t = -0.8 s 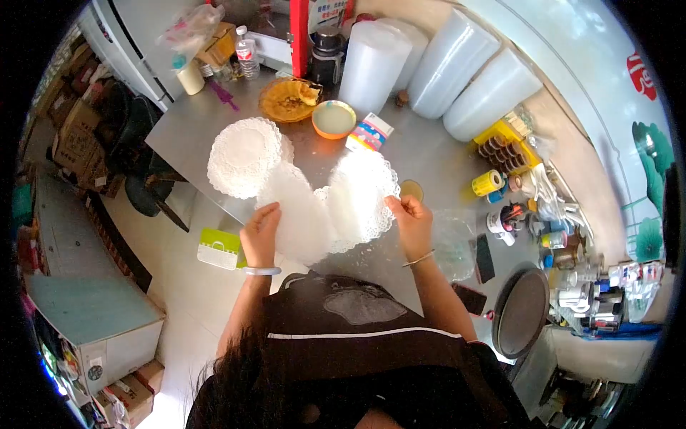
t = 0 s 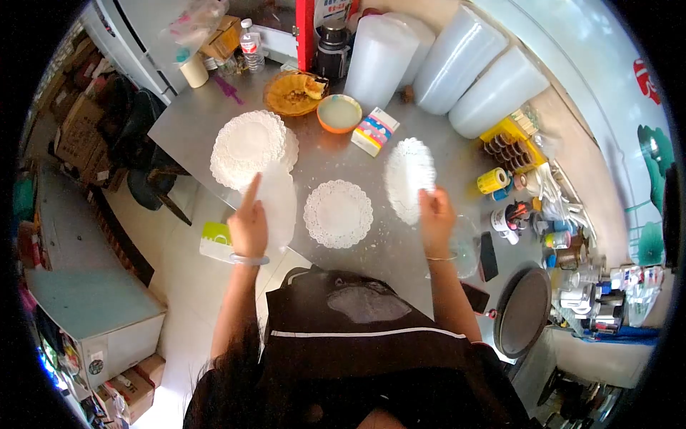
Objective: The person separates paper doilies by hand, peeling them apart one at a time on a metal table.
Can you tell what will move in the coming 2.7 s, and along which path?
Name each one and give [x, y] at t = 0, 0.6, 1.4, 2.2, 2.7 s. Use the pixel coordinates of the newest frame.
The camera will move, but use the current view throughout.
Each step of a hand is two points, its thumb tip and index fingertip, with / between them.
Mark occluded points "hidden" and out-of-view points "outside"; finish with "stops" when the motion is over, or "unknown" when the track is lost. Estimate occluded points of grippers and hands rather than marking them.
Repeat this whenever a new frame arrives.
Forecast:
white paper doily: [277, 206] [279, 208] [334, 205] [345, 213] [350, 194]
white paper doily: [409, 179] [287, 203] [337, 202] [347, 211] [352, 192]
white paper doily: [338, 213] [338, 213] [376, 209] [361, 214] [358, 193]
left hand: [256, 207]/[254, 173] [255, 207]/[237, 173] [314, 205]/[324, 167] [329, 204]/[326, 204] [334, 208]/[332, 205]
right hand: [420, 194]/[422, 198] [368, 212]/[377, 204] [390, 202]/[390, 205] [379, 209]/[381, 204] [342, 224]/[353, 211]

